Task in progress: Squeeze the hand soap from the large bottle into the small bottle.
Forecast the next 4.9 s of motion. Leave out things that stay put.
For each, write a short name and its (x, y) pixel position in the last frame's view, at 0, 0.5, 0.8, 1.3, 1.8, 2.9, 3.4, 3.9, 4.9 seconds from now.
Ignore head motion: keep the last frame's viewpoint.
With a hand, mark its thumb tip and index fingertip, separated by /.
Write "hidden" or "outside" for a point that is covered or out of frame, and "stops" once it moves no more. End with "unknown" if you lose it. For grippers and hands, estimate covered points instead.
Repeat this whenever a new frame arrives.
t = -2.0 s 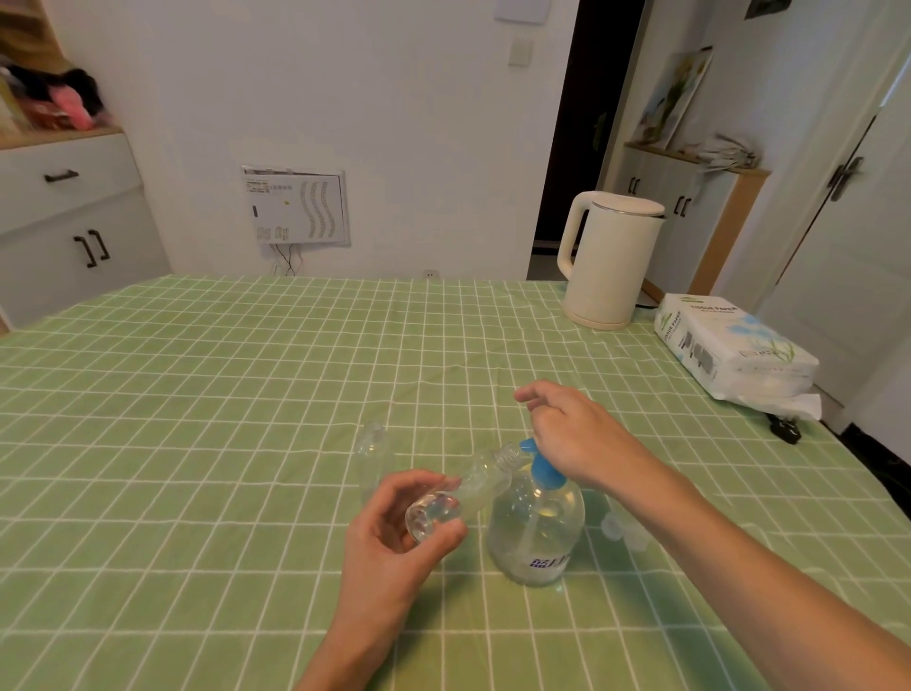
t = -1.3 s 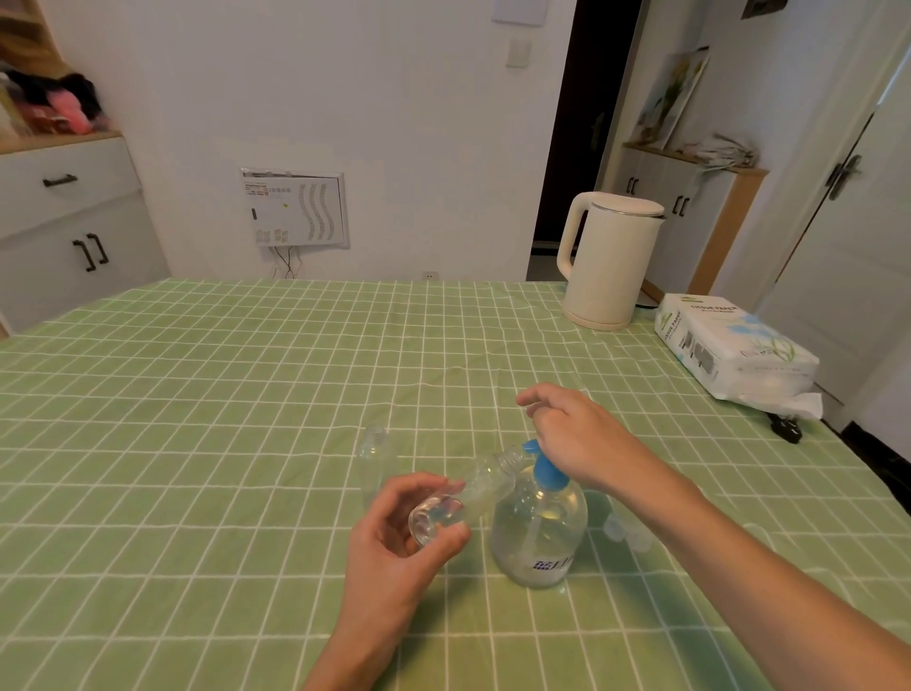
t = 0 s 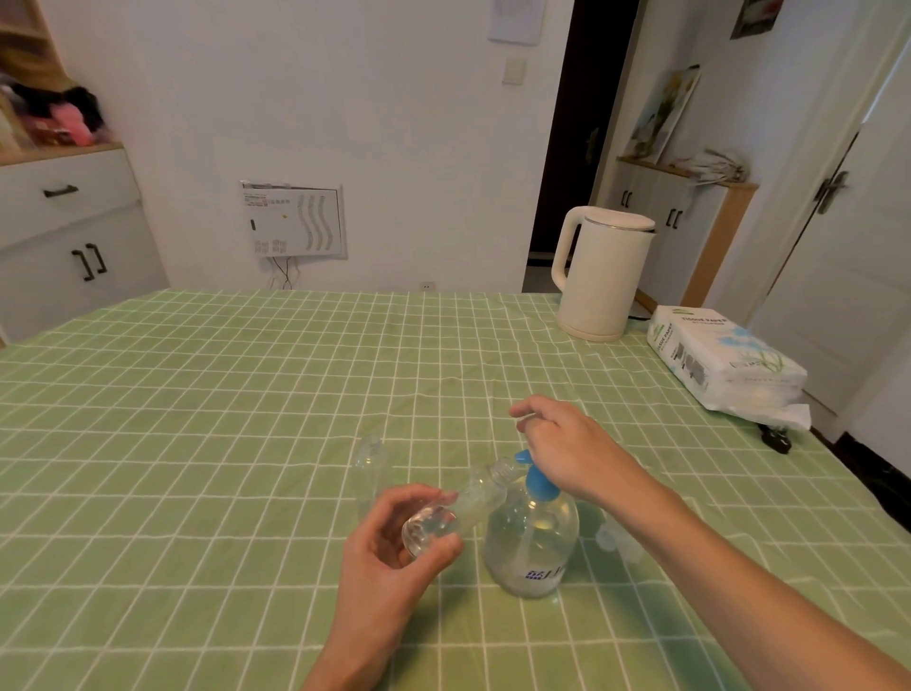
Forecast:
right hand: (532, 422)/(502, 408) (533, 425)/(499, 409) (532, 428)/(497, 411) (533, 426)/(499, 410) (531, 432)/(495, 419) (533, 420)/(511, 387) (535, 420)/(527, 365) (537, 426)/(523, 376) (537, 428)/(515, 386)

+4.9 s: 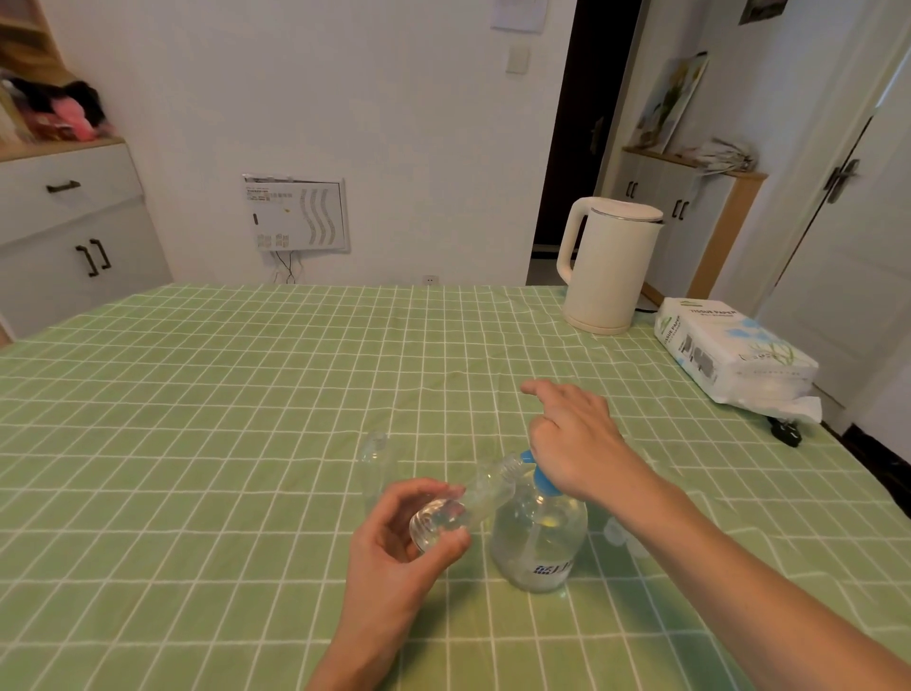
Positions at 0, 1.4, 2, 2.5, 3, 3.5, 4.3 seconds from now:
right hand: (544, 423)/(522, 381) (542, 427)/(519, 388) (541, 427)/(529, 371) (547, 421)/(537, 368) (545, 419)/(536, 367) (544, 429)/(531, 379) (548, 425)/(535, 378)

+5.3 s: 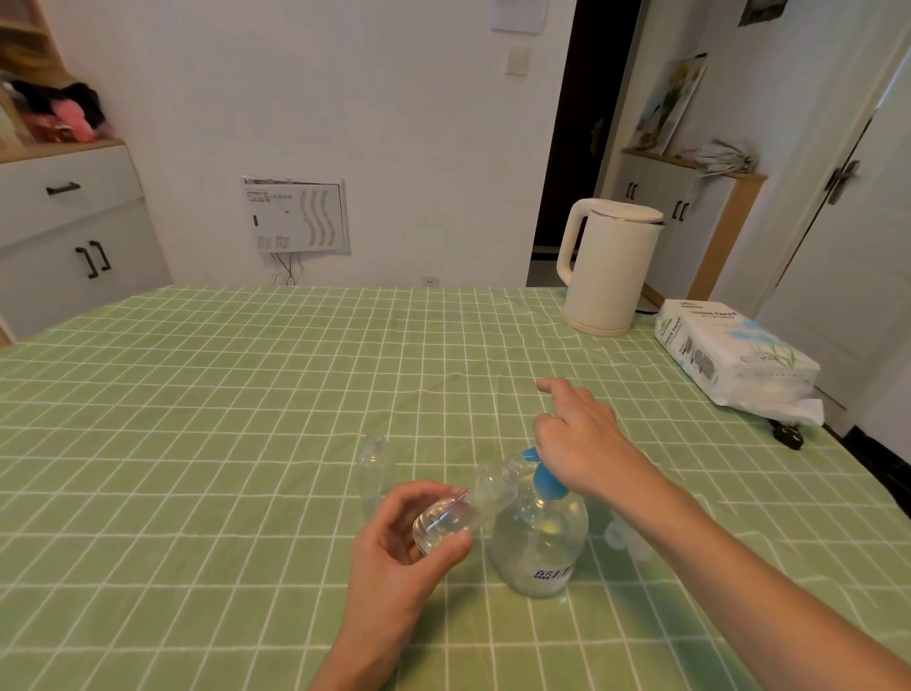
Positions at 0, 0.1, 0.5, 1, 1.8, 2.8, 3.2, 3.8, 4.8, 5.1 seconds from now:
right hand: (546, 420)/(535, 378) (547, 422)/(533, 380) (545, 424)/(534, 380) (546, 432)/(525, 388) (546, 424)/(530, 382) (541, 424)/(519, 388) (544, 422)/(523, 385) (545, 426)/(528, 387) (543, 420)/(535, 368) (544, 427)/(531, 378)

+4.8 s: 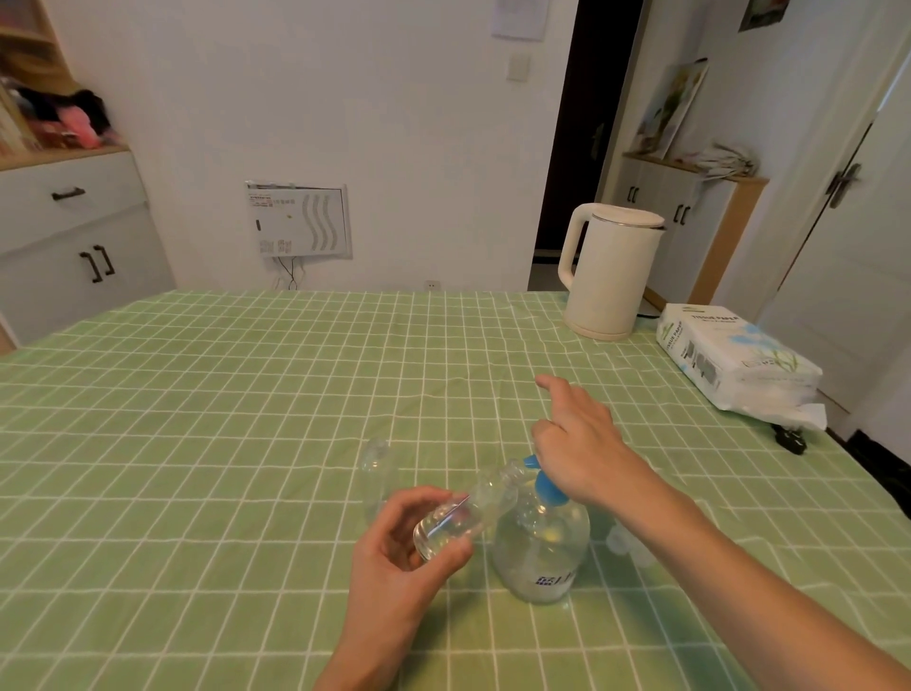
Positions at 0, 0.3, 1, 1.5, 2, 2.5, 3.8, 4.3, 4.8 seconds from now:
left hand: (475, 550)/(453, 497) (476, 547)/(452, 496) (475, 557)/(452, 508) (477, 554)/(452, 502) (478, 555)/(453, 502) (476, 550)/(452, 498) (474, 545)/(449, 494) (472, 543)/(449, 494) (453, 520)/(463, 500)
right hand: (544, 425)/(537, 373) (546, 432)/(533, 383) (543, 432)/(527, 390) (547, 426)/(532, 387) (544, 425)/(530, 387) (545, 433)/(523, 398) (541, 429)/(519, 396) (532, 401)/(522, 384) (526, 391)/(517, 418)

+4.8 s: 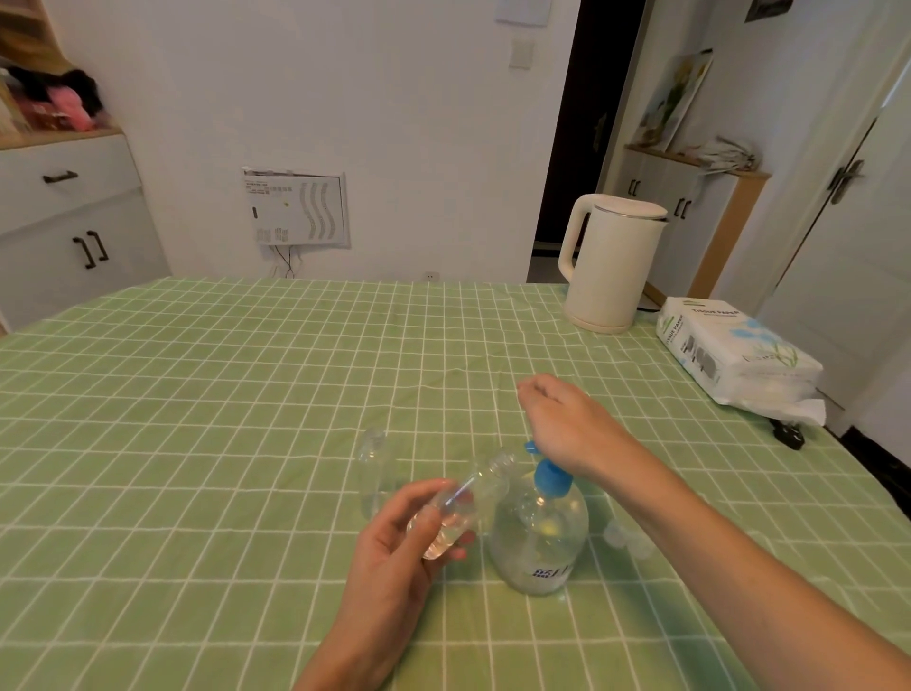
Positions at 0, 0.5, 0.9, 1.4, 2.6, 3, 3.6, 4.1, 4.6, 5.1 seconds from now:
left hand: (451, 511)/(461, 492) (454, 503)/(461, 478) (465, 522)/(470, 475) (450, 531)/(460, 482) (453, 535)/(456, 490) (444, 535)/(454, 492) stops
right hand: (526, 382)/(516, 409) (529, 403)/(512, 383) (529, 404)/(514, 381) (529, 414)/(505, 396) (536, 417)/(509, 401) (533, 416)/(508, 402) (536, 420)/(509, 405) (534, 420)/(507, 402) (536, 418)/(513, 396) (538, 416)/(518, 395)

